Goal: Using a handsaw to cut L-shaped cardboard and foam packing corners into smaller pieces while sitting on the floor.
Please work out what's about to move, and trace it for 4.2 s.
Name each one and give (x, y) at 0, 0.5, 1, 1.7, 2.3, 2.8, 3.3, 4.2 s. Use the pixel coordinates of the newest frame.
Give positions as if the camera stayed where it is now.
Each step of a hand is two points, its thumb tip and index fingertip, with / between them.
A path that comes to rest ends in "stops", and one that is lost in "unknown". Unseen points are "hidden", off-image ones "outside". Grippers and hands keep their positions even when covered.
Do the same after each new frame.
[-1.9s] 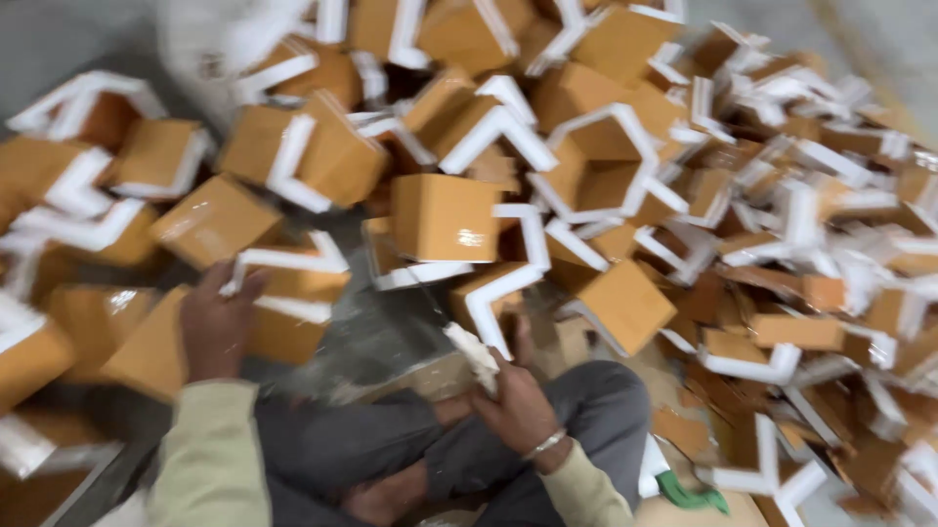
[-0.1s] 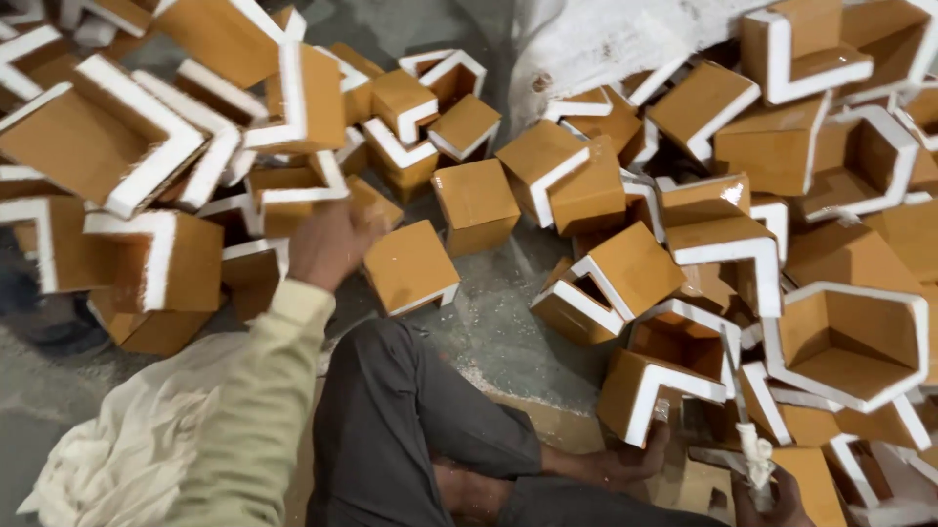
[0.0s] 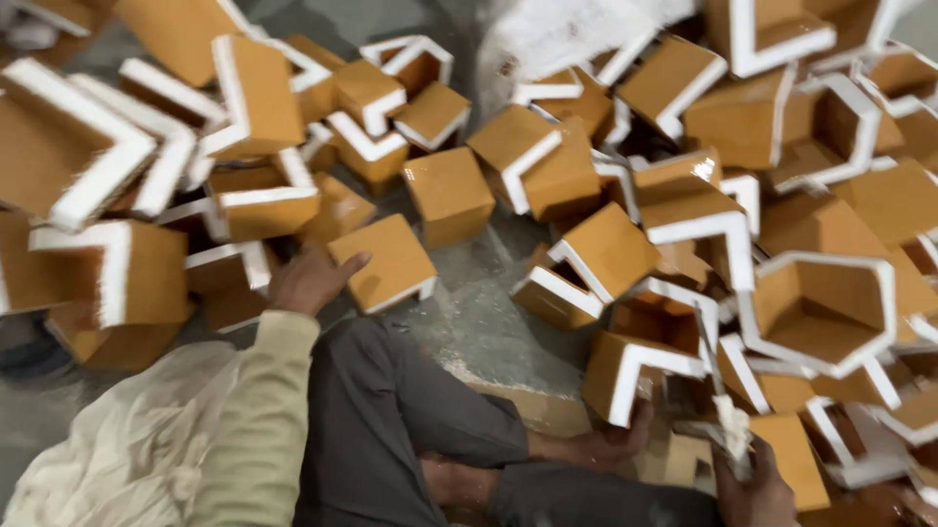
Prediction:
hand saw blade with white cloth-wrapped handle: (724, 401) (699, 386) (700, 387) (722, 392) (521, 332) (505, 317) (506, 318) (494, 325)
brown cardboard corner with white foam lining: (384, 263) (433, 271) (435, 264) (469, 306) (487, 294) (483, 284) (487, 285) (476, 295)
left hand: (366, 262)/(322, 254) (434, 293)/(421, 257) (467, 315)/(478, 299) (483, 275)/(487, 258) (466, 265)/(454, 232) (464, 268)/(453, 247) (470, 271)/(470, 247) (458, 272)/(461, 251)
right hand: (714, 452)/(747, 433) (696, 434)/(725, 418) (697, 435)/(723, 418) (709, 431)/(736, 415) (518, 374)/(540, 360) (501, 356)/(522, 344) (503, 357)/(517, 348) (492, 369)/(508, 358)

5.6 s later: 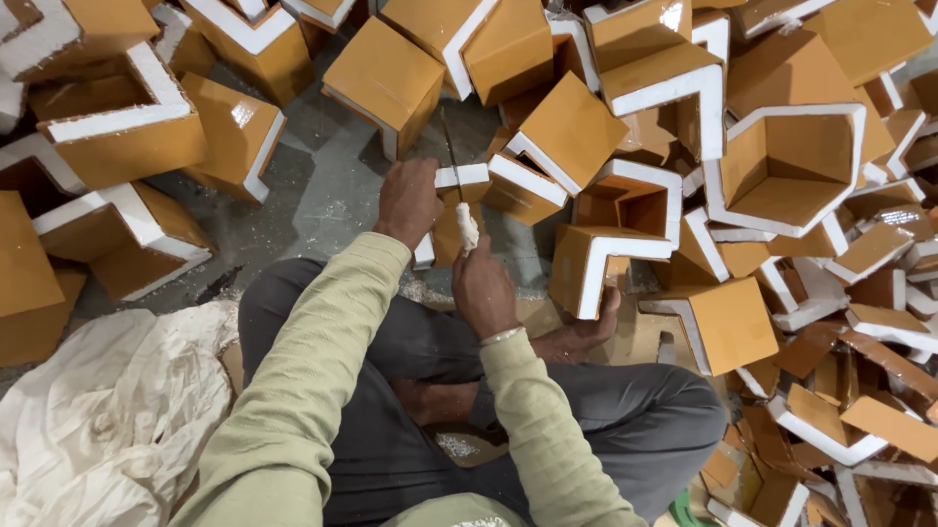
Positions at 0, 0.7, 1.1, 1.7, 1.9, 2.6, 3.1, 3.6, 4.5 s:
hand saw blade with white cloth-wrapped handle: (463, 208) (475, 256) (472, 237) (473, 235) (464, 206) (475, 245) (468, 223) (475, 255) (486, 288)
left hand: (431, 194)/(433, 180) (434, 196)/(435, 181) (434, 195)/(437, 183) (440, 199)/(444, 185) (443, 197)/(444, 182) (450, 200)/(450, 184) (446, 195)/(449, 182) (439, 185)/(438, 176) (434, 170)/(430, 157)
right hand: (463, 253)/(478, 250) (476, 294)/(492, 290) (474, 281)/(488, 279) (477, 283)/(489, 279) (471, 257)/(482, 255) (483, 287)/(494, 276) (479, 276)/(488, 268) (481, 300)/(497, 295) (490, 334)/(506, 325)

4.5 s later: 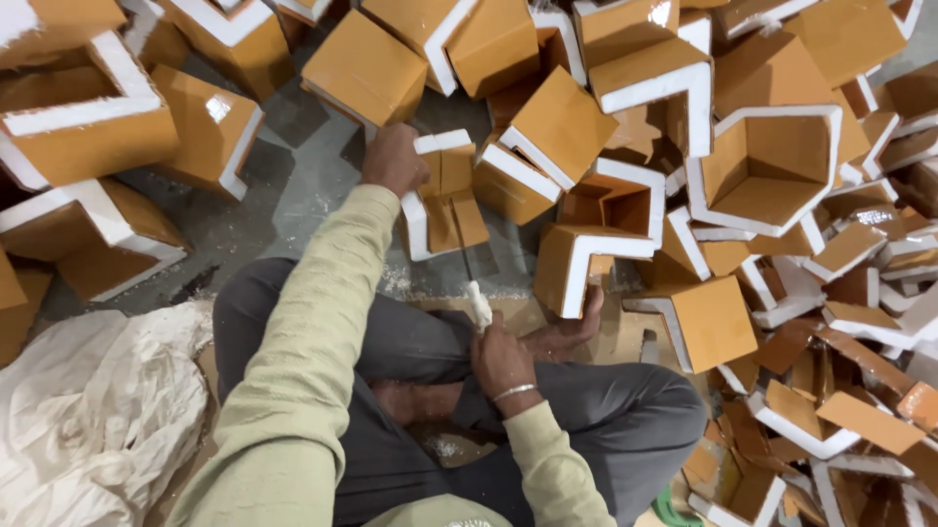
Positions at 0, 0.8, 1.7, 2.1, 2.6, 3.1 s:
hand saw blade with white cloth-wrapped handle: (473, 285) (486, 294) (472, 257) (469, 246) (467, 242) (470, 259)
brown cardboard corner with white foam lining: (441, 195) (437, 201) (426, 180) stops
left hand: (419, 166)/(415, 152) (421, 181)/(404, 159) (423, 228)/(425, 212) (422, 221)/(427, 203) (427, 213)/(428, 200) (427, 210)/(430, 197)
right hand: (478, 332)/(494, 322) (493, 346)/(510, 332) (476, 301)/(494, 297) (474, 293)/(492, 289) (469, 289)/(487, 278) (473, 299)/(490, 291)

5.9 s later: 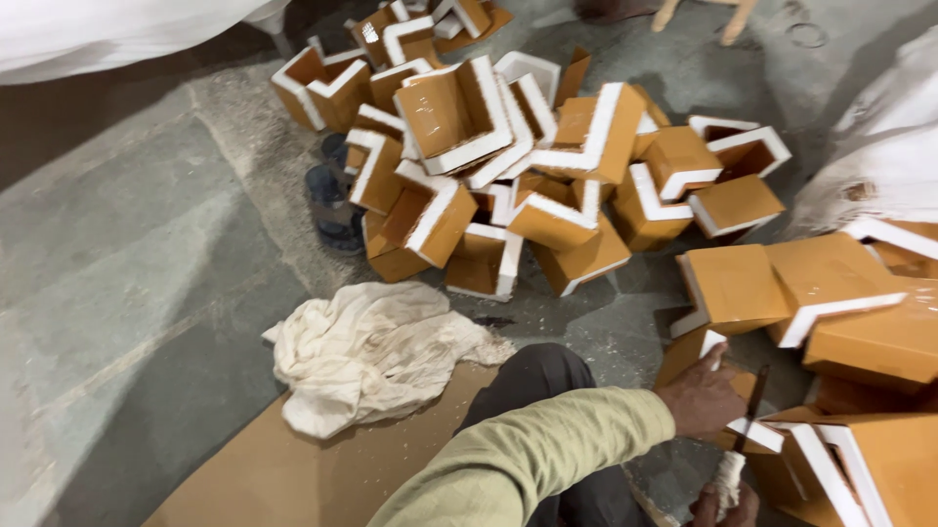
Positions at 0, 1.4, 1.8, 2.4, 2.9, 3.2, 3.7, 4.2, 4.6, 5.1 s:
hand saw blade with white cloth-wrapped handle: (734, 455) (708, 444) (708, 443) (709, 426) (703, 424) (684, 455) (689, 417) (690, 412) (696, 415) (698, 418)
left hand: (722, 412)/(715, 416) (679, 399)/(694, 396) (691, 402)/(693, 401) (689, 404)/(690, 400) (702, 413)/(699, 403) (687, 410)/(695, 402) (689, 403)/(697, 395) stops
right hand: (716, 484)/(734, 483) (683, 475)/(710, 472) (688, 476)/(701, 491) (692, 459)/(701, 474) (686, 455)/(691, 471) (666, 489)/(673, 502) (676, 445)/(681, 457) (663, 444)/(679, 447) (669, 443)/(681, 451) (681, 438)/(688, 449)

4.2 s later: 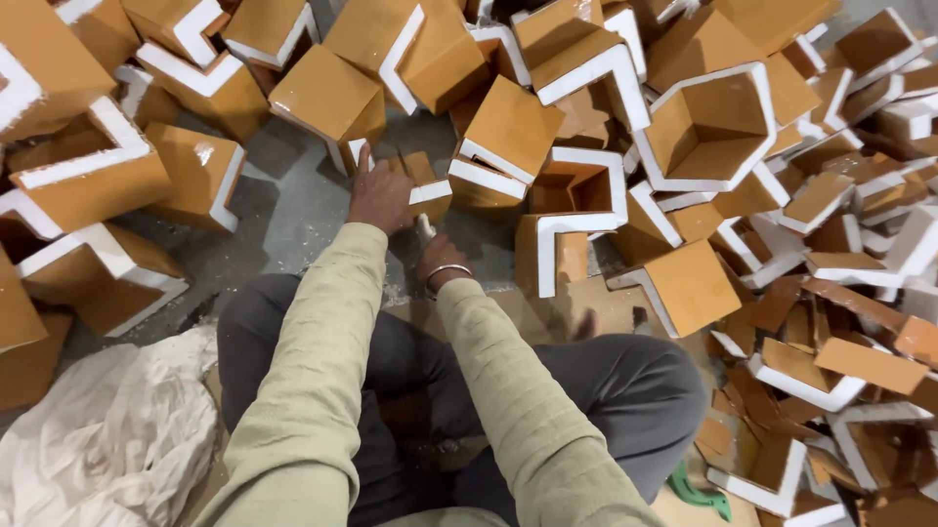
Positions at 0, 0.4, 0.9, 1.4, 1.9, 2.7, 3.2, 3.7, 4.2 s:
hand saw blade with white cloth-wrapped handle: (422, 218) (425, 217) (422, 221) (426, 229) (430, 243) (443, 250) (452, 284) (473, 297) (437, 307)
brown cardboard corner with white foam lining: (402, 183) (406, 178) (403, 180) (403, 178) (407, 185) (406, 194) (410, 203) (385, 198) (524, 209)
left hand: (407, 210)/(406, 200) (405, 213)/(404, 200) (402, 212)/(403, 204) (404, 208)/(408, 203) (404, 211)/(404, 200) (456, 175)/(413, 150) (448, 162)/(407, 160) (426, 180)/(392, 167) (521, 190)/(574, 189)
right hand: (426, 258)/(440, 247) (426, 255)/(441, 249) (423, 246)/(437, 247) (437, 264)/(445, 262) (439, 270)/(445, 265) (453, 286)/(468, 287) (464, 308)/(477, 307) (486, 328)/(496, 321) (455, 336)/(466, 324)

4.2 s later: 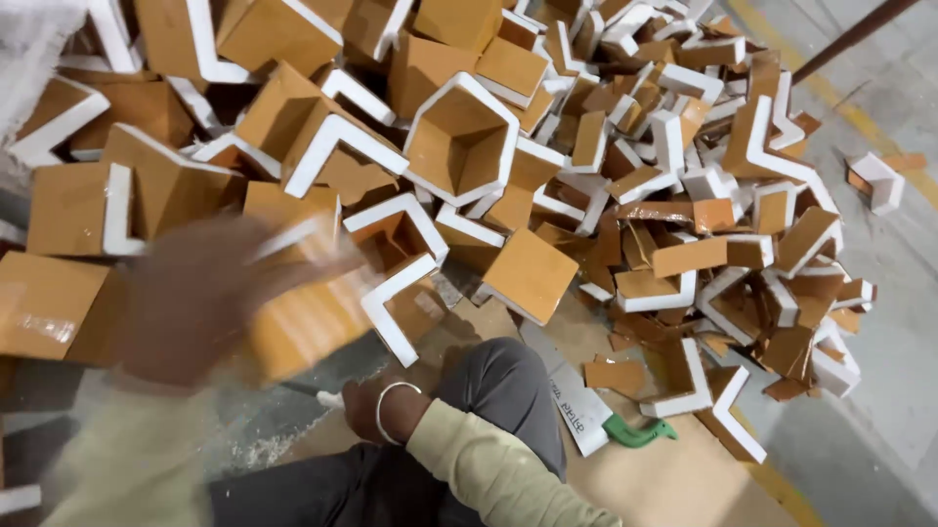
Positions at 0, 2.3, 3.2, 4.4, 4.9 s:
hand saw blade with white cloth-wrapped handle: (322, 397) (336, 359) (425, 239) (349, 318) (347, 282)
brown cardboard corner with white foam lining: (212, 240) (212, 240) (259, 212) (221, 356) (179, 342)
left hand: (291, 280)/(339, 255) outside (350, 249)/(277, 194) (230, 332)/(181, 301) (168, 323)/(129, 317)
right hand: (355, 415)/(363, 394) (371, 370)/(375, 343) (406, 282)/(410, 274) (373, 344)/(383, 326) (371, 312)/(375, 298)

